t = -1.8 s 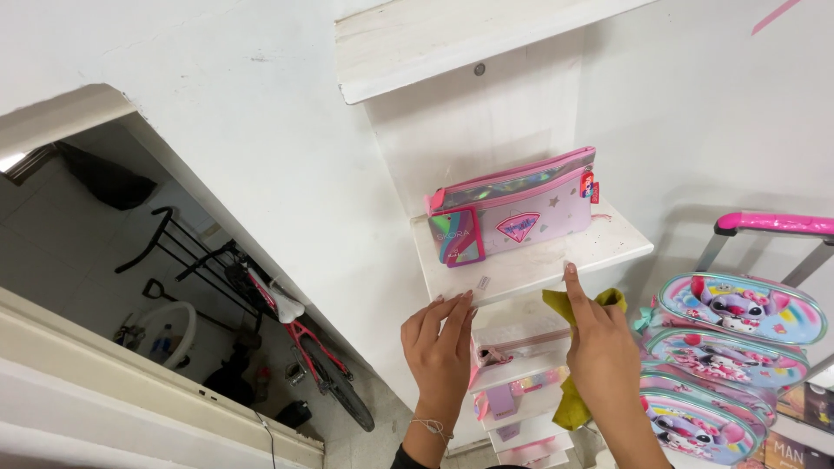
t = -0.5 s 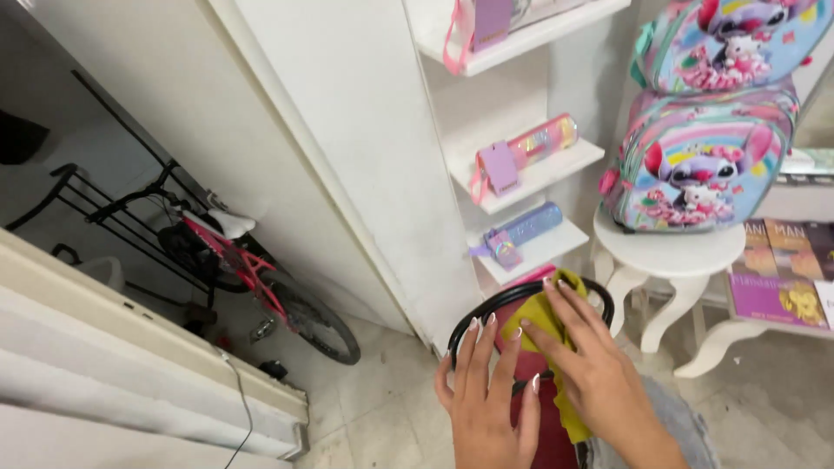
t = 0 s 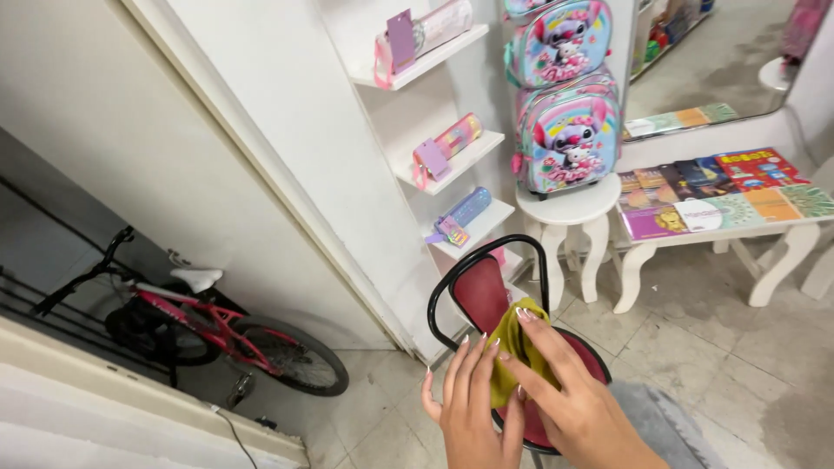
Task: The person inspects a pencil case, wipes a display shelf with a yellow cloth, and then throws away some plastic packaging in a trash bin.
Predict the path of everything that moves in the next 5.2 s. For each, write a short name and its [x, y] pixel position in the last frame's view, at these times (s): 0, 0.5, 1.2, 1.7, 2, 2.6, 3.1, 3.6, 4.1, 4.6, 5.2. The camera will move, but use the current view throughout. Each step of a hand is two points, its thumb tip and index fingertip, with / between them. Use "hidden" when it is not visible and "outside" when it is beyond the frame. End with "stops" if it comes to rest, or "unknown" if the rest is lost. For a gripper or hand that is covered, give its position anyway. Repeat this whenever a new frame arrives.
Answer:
yellow cloth: [519, 349] outside hidden hidden hidden hidden hidden hidden hidden hidden hidden
left hand: [515, 387]/[497, 346] outside unknown
right hand: [530, 384]/[501, 354] outside unknown

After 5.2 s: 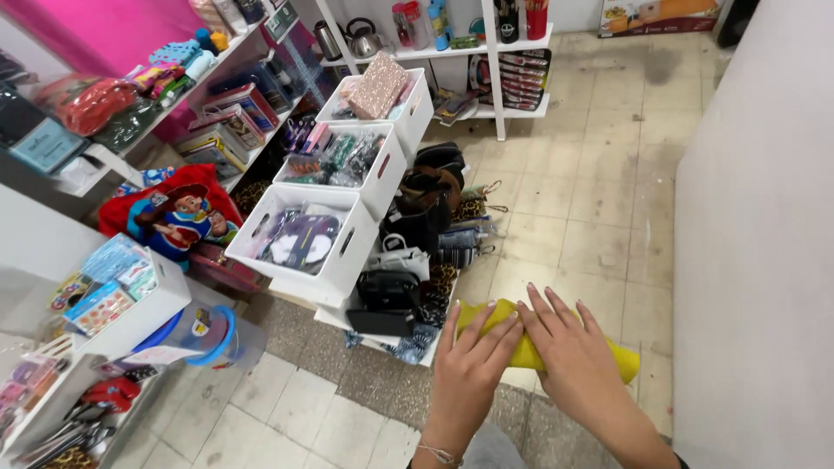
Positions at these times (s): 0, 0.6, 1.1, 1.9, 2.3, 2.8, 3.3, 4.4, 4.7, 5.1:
yellow cloth: [528, 345] [560, 154] [636, 41] outside outside outside outside outside stops
black plastic bag: hidden hidden hidden hidden hidden hidden outside outside [486, 2] outside
left hand: [506, 344]/[521, 325] [537, 91]/[551, 82] outside outside outside outside outside outside [506, 6]/[496, 2] [503, 20]/[493, 13]
right hand: [551, 359]/[520, 306] [591, 129]/[566, 100] outside outside outside outside outside outside [493, 20]/[487, 21] outside

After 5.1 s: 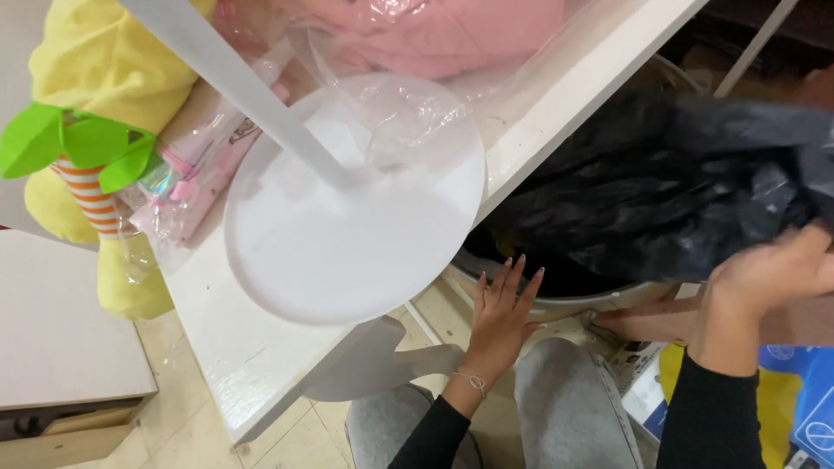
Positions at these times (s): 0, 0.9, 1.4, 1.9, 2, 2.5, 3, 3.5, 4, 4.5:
black plastic bag: [665, 189] [638, 176] [635, 186] [651, 197] [659, 194] [690, 213] stops
clear plastic packaging: hidden hidden hidden hidden hidden [603, 240] [488, 265] [737, 260] [746, 247] [579, 250]
left hand: [539, 324]/[542, 272] [537, 266]/[524, 237] [513, 246]/[526, 232] [522, 242]/[533, 228] [519, 244]/[534, 227] [567, 271]/[553, 219] [496, 278]/[499, 287] [583, 345]/[557, 278] [556, 316]/[549, 329] [565, 334]/[571, 317]
right hand: [808, 208]/[822, 198] [557, 242]/[553, 222] [501, 254]/[502, 250] [513, 284]/[516, 249] [529, 287]/[538, 265] [732, 303]/[610, 257] [582, 326]/[612, 271] [710, 300]/[715, 297] [698, 302]/[778, 286] [618, 309]/[631, 274]

